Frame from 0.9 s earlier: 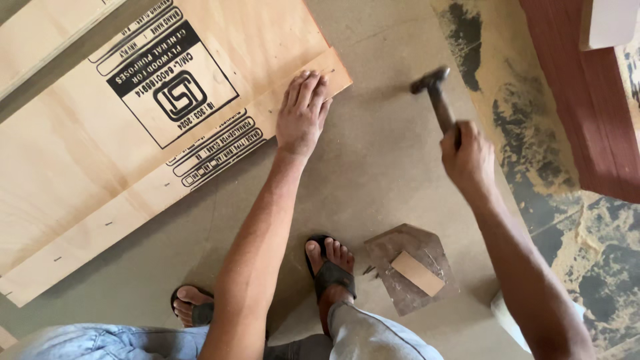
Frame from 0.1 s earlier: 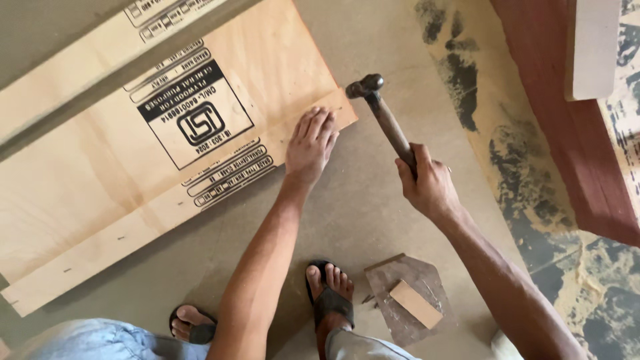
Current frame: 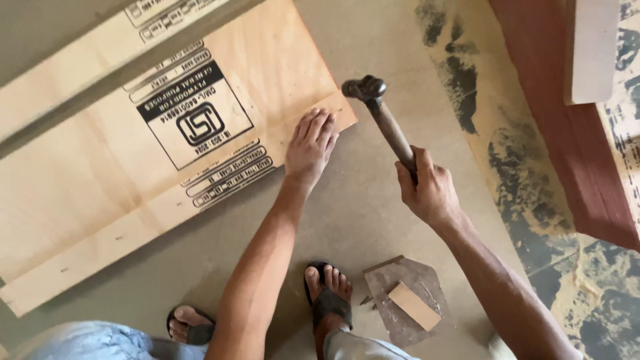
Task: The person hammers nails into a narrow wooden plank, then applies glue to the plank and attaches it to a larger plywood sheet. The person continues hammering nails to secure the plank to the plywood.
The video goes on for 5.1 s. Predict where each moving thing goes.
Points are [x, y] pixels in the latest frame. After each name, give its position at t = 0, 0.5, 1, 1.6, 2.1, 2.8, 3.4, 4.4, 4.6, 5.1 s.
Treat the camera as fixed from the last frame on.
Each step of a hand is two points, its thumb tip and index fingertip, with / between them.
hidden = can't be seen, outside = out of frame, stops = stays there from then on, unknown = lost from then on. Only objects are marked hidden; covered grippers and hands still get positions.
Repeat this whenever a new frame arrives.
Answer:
ball-peen hammer with wooden handle: [390, 129] [429, 173] [387, 134] [393, 140] [389, 115] [366, 133] [385, 121] [393, 136] [396, 144] [396, 144]
left hand: [336, 132]/[331, 113] [336, 132]/[332, 115] [337, 136]/[331, 116] [337, 140]/[320, 110] [320, 153]/[319, 126] [321, 151]/[324, 126] [320, 148]/[323, 125] [346, 119]/[314, 86] [334, 125]/[314, 91] [326, 129]/[316, 103]
right hand: [400, 165]/[410, 152] [411, 181]/[412, 177] [394, 167]/[407, 161] [400, 176]/[412, 169] [396, 158]/[406, 153] [384, 162]/[393, 155] [389, 158]/[403, 151] [383, 141]/[394, 116] [360, 139]/[366, 106] [350, 132]/[352, 97]

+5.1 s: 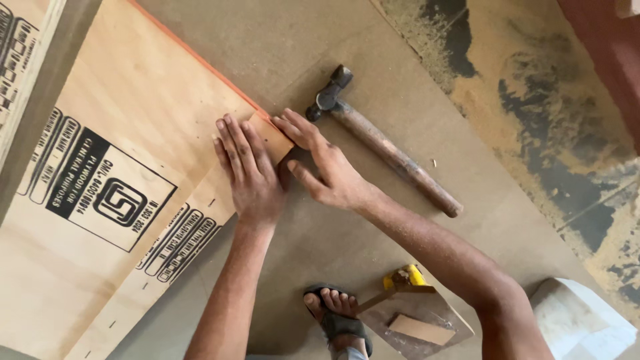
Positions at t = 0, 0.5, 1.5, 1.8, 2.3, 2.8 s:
ball-peen hammer with wooden handle: [378, 144] [378, 144] [290, 150] [239, 153] [270, 176] [269, 201]
right hand: [297, 166]/[293, 110] [296, 173]/[282, 124] [341, 190]/[356, 182] [257, 282]/[278, 269] [255, 252]/[272, 249] [257, 266]/[268, 258]

